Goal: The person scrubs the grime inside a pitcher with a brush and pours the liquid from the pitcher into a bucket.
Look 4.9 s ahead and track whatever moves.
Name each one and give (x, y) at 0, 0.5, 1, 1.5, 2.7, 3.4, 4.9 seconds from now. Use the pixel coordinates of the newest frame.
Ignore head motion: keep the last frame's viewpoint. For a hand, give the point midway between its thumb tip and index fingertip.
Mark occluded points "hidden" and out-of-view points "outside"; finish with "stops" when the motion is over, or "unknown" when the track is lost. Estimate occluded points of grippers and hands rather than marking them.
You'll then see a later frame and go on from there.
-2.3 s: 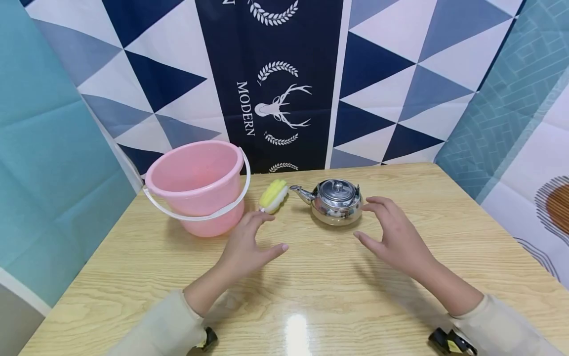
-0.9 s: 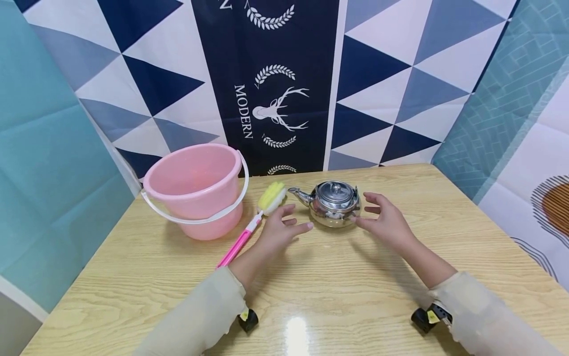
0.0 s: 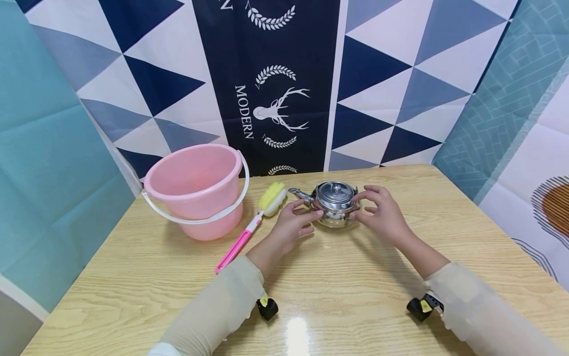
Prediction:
right hand: (363, 209) (363, 208) (363, 186) (363, 174) (360, 176) (359, 181) (368, 179)

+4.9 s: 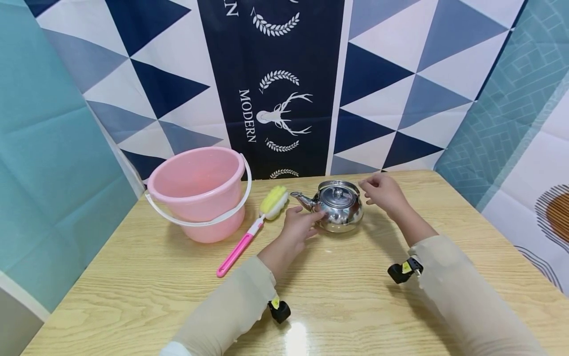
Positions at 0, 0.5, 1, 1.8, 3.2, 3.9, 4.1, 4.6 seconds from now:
left hand: (321, 210) (325, 215) (327, 212) (333, 205) (353, 195) (352, 195) (349, 195) (349, 191)
right hand: (370, 183) (374, 189) (373, 192) (368, 202) (359, 204) stops

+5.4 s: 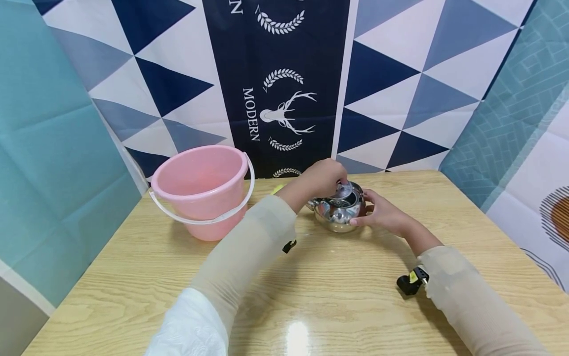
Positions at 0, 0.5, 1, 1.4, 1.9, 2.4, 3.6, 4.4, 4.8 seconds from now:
round steel teapot lid: (340, 190) (341, 197) (332, 217) (321, 233) (305, 247) (299, 250) stops
left hand: (349, 186) (351, 194) (340, 216) (328, 233) (310, 246) (307, 248) (315, 247) (340, 232) (350, 217)

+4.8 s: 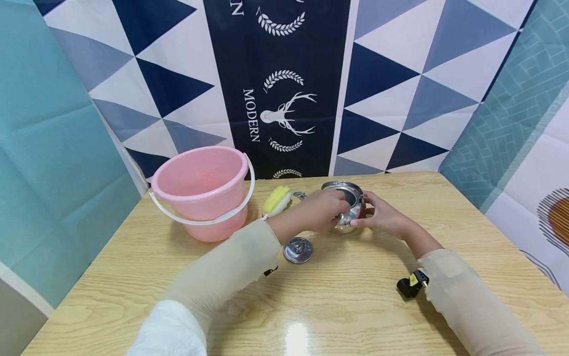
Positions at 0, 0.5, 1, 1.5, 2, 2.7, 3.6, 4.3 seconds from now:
steel strainer basket: (347, 197) (348, 198) (349, 199) (348, 199) (348, 198) (343, 193) (339, 207) (332, 242)
left hand: (350, 218) (355, 210) (359, 212) (354, 210) (351, 206) (348, 202) (340, 216) (331, 253)

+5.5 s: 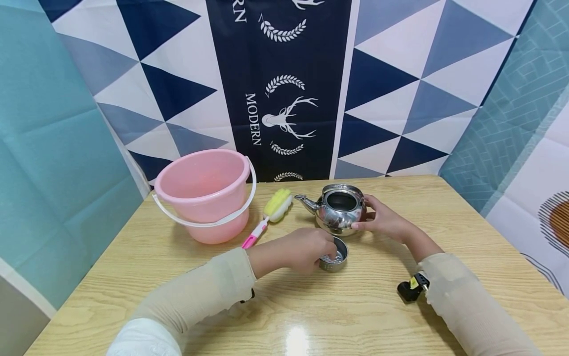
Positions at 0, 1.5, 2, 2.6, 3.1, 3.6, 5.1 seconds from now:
yellow sponge brush with pink handle: (259, 230) (259, 230) (260, 228) (262, 226) (265, 220) (274, 205) (299, 193)
left hand: (331, 260) (285, 231) (271, 233) (271, 229) (275, 222) (284, 206) (308, 195)

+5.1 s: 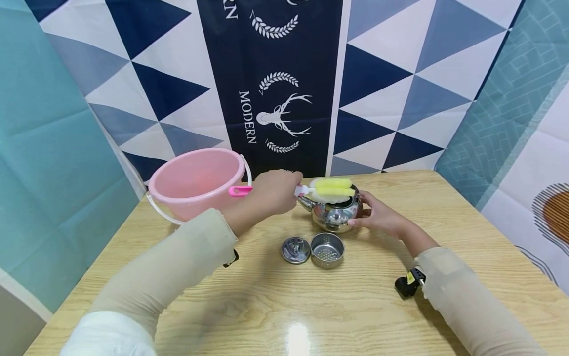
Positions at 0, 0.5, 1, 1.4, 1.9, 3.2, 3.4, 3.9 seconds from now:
yellow sponge brush with pink handle: (293, 191) (298, 181) (305, 172) (315, 172) (319, 180) (318, 181) (318, 182) (321, 178)
left hand: (303, 193) (309, 184) (314, 175) (328, 174) (335, 180) (334, 187) stops

